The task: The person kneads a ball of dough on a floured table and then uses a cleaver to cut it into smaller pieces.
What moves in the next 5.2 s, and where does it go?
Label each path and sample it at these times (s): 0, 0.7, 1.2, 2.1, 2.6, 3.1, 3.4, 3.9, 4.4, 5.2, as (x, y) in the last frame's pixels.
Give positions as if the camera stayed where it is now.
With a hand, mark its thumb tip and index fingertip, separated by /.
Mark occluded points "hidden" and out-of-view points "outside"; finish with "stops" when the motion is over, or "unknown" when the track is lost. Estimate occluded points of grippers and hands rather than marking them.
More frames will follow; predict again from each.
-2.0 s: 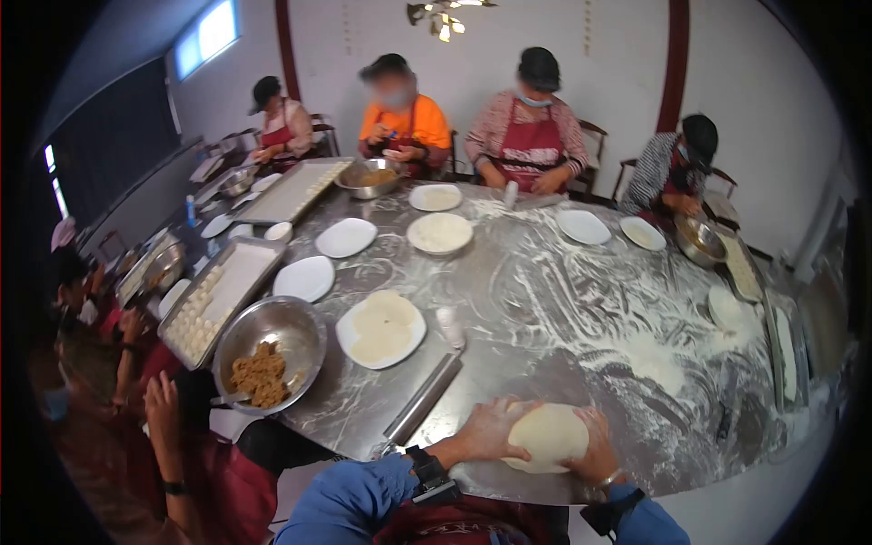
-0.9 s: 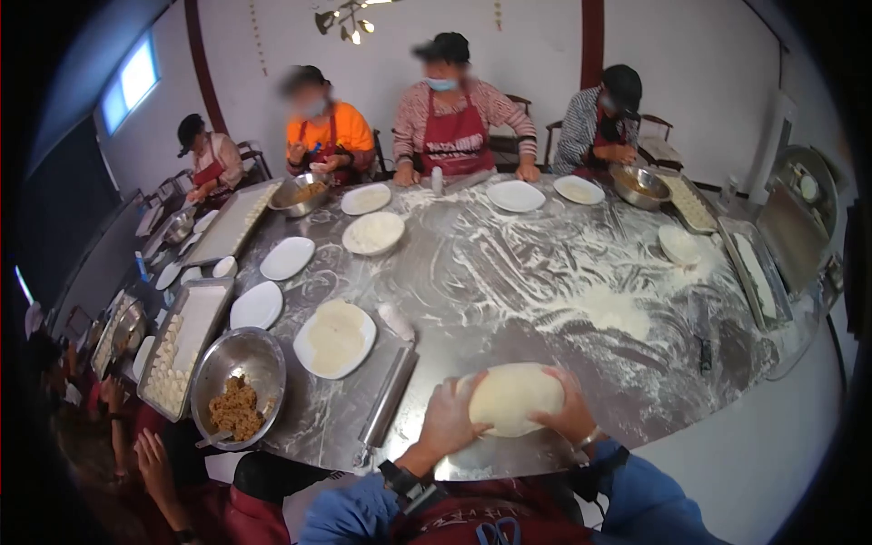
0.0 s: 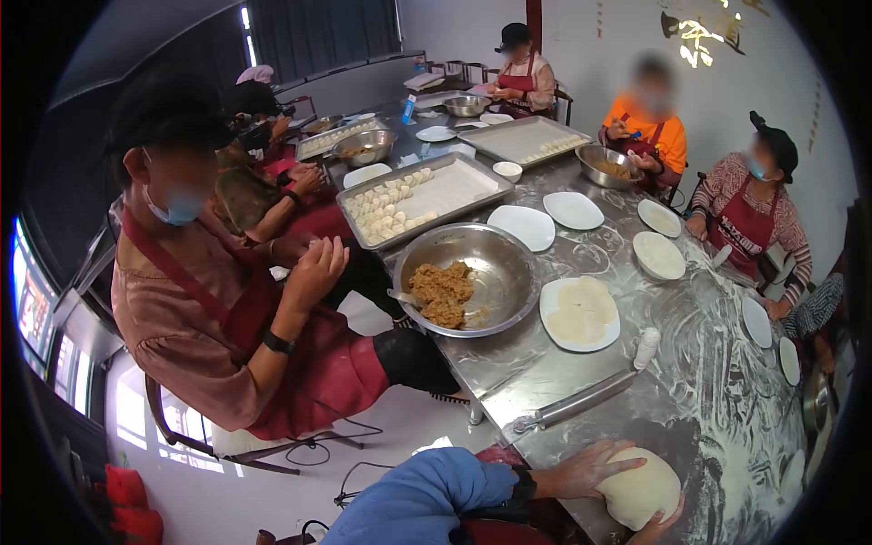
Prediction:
large ball of dough: (640, 488) (639, 488) (639, 489) (639, 489) (640, 490) (638, 490) (639, 489) (642, 487) (635, 488) (650, 464)
left hand: (597, 495)/(644, 459) (600, 496)/(644, 461) (600, 494)/(644, 460) (602, 493)/(645, 459) (601, 496)/(644, 460) (601, 493)/(645, 459) (602, 494)/(644, 460) (611, 499)/(644, 464) (596, 496)/(630, 450) (618, 468)/(633, 423)

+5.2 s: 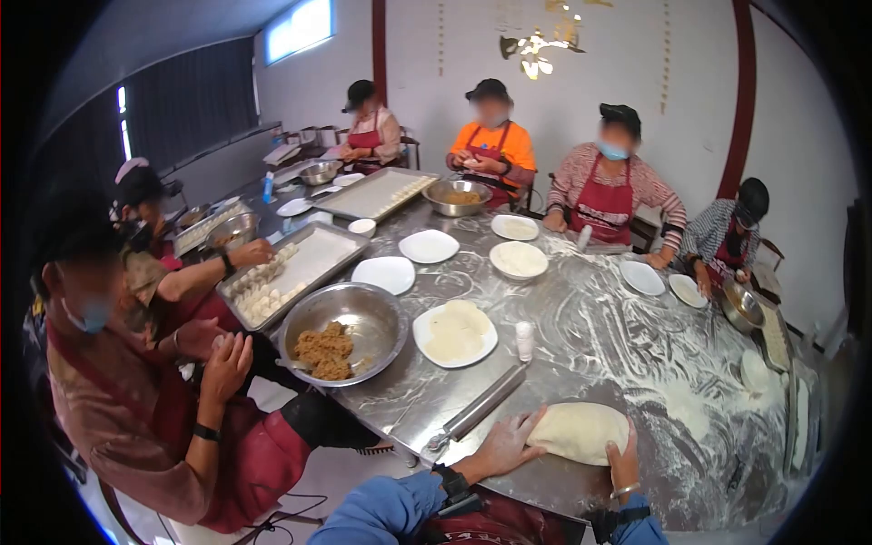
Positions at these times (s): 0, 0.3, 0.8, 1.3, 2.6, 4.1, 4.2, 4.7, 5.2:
large ball of dough: (579, 432) (579, 436) (579, 436) (579, 436) (594, 463) (708, 476) (734, 470) (745, 447) (745, 447)
cleaver with black handle: (741, 456) (741, 456) (741, 456) (741, 456) (741, 456) (779, 430) (795, 418) (810, 379) (799, 390)
left hand: (545, 447)/(539, 405) (505, 464)/(515, 432) (502, 465)/(512, 440) (510, 461)/(519, 440) (581, 489)/(589, 422) (721, 472)/(710, 454) (745, 462)/(734, 450) (811, 393)/(803, 398) (802, 416)/(801, 422)
right hand: (607, 447)/(629, 418) (642, 479)/(660, 457) (649, 490)/(662, 468) (641, 495)/(654, 472) outside (773, 464)/(775, 465) (790, 451)/(791, 451) (812, 414)/(811, 415) (804, 432)/(803, 426)

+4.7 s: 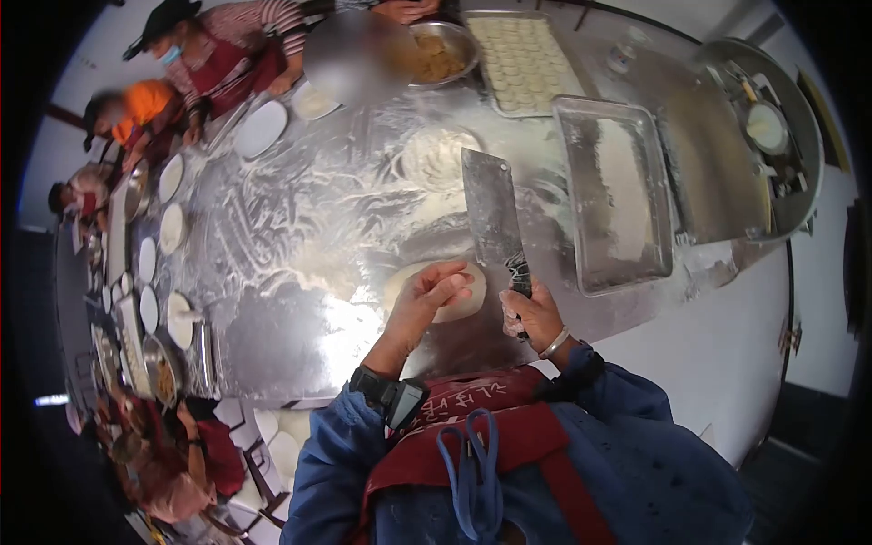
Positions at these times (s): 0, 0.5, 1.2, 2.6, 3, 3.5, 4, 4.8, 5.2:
cleaver with black handle: (496, 218) (430, 264) (498, 325) hidden (638, 392) (660, 396) (664, 378) (474, 488) (445, 462)
left hand: (457, 278)/(464, 268) (416, 336)/(424, 340) (404, 396)/(416, 387) unknown
right hand: (503, 294)/(512, 288) (462, 340)/(465, 324) (502, 395)/(512, 387) unknown

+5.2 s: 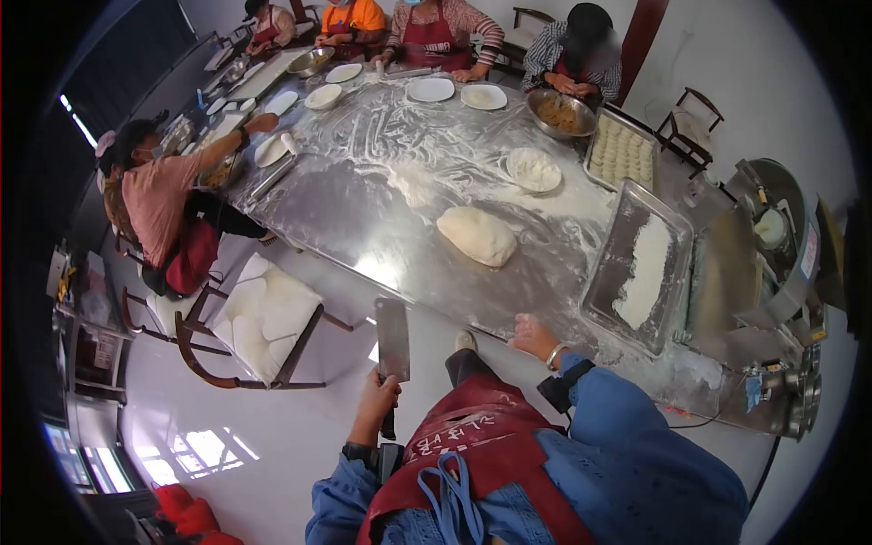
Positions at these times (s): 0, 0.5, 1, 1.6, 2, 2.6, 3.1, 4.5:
cleaver with black handle: (392, 346) (415, 281) (413, 250) (395, 231) (350, 215) (360, 227) (360, 225) (351, 229)
left hand: (393, 377)/(393, 374) (398, 311)/(396, 307) (403, 277)/(399, 277) (382, 256)/(383, 245) (330, 237)/(341, 226) (325, 240)/(333, 232) (338, 227)/(340, 226) (341, 231)/(337, 231)
right hand: (508, 345)/(516, 317) (487, 263)/(504, 221) (485, 263)/(494, 221) (471, 268)/(491, 226) (457, 260)/(477, 216) (455, 255)/(476, 214) (457, 257)/(476, 215) (466, 264)/(477, 221)

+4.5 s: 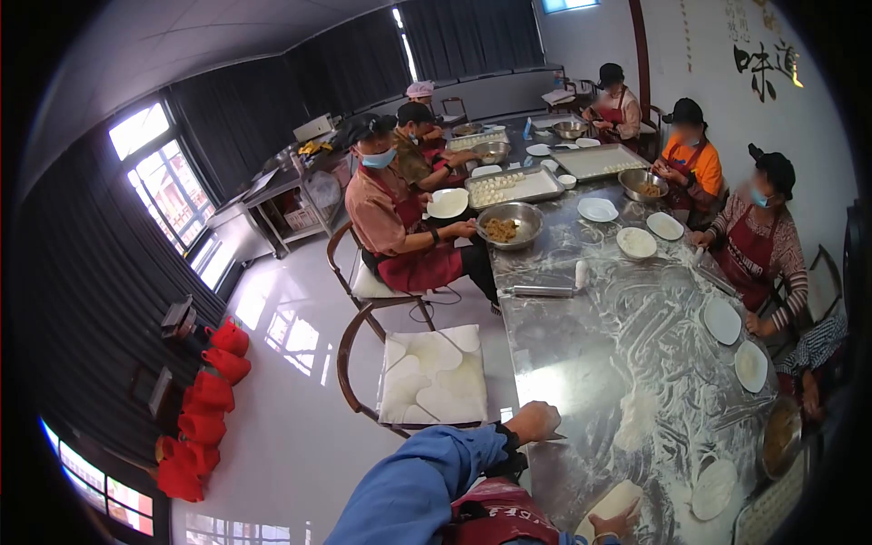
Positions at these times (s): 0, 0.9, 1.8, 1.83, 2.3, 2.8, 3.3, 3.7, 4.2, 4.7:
cleaver with black handle: (556, 436) (559, 435) (556, 436) (557, 435) (560, 435) (560, 436) (563, 424) (589, 357) (661, 440) (675, 362)
left hand: (547, 430)/(545, 425) (557, 438)/(547, 424) (554, 436)/(546, 424) (554, 436)/(546, 425) (549, 432)/(545, 427) (548, 437)/(535, 433) (538, 429)/(529, 426) (576, 371)/(570, 377) (638, 440)/(633, 438) (661, 368)/(654, 369)
right hand: (594, 518)/(639, 496) (589, 522)/(642, 501) (588, 520)/(640, 499) (588, 520)/(641, 499) (587, 520)/(641, 499) (587, 516)/(640, 499) (606, 500)/(646, 483) (607, 496)/(635, 485) (613, 508)/(637, 504) (612, 510)/(635, 508)

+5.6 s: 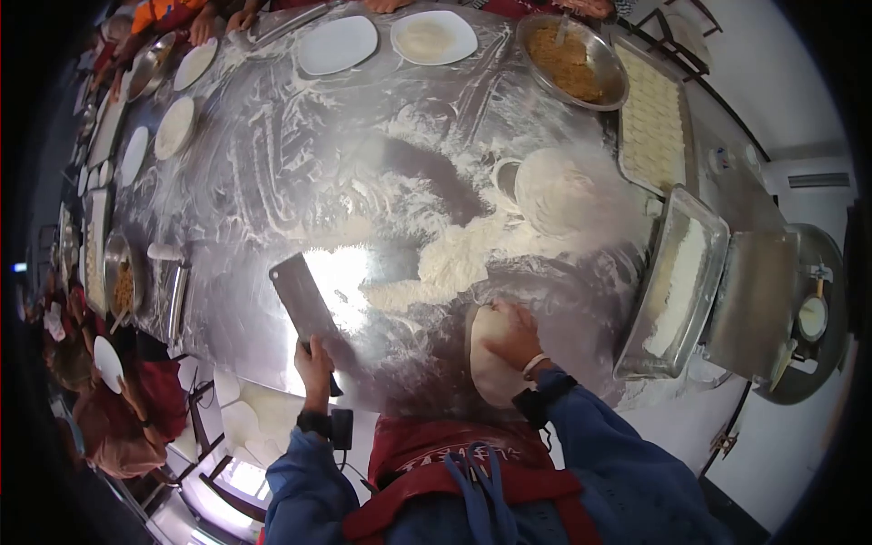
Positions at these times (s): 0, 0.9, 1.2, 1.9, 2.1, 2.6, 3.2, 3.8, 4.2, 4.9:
cleaver with black handle: (301, 300) (462, 237) (455, 249) (591, 158) (600, 185) (572, 231) (418, 258) (483, 256) (485, 251) (477, 256)
white bowl of flour: (556, 191) (522, 174) stops
left hand: (318, 333)/(323, 338) (467, 273)/(458, 275) (452, 297)/(448, 298) (578, 199)/(577, 178) (572, 214)/(575, 196) (530, 262)/(538, 243) (418, 299)/(418, 311) (479, 284)/(474, 296) (485, 282)/(483, 293) (465, 291)/(462, 300)
right hand: (487, 336)/(503, 300) (552, 218)/(551, 205) (619, 228)/(624, 218) (631, 211)/(642, 196) (625, 205)/(635, 190) (586, 232)/(596, 210) (568, 233)/(579, 212) (539, 230)/(547, 208) (527, 229)/(529, 218) (515, 233)/(510, 214)

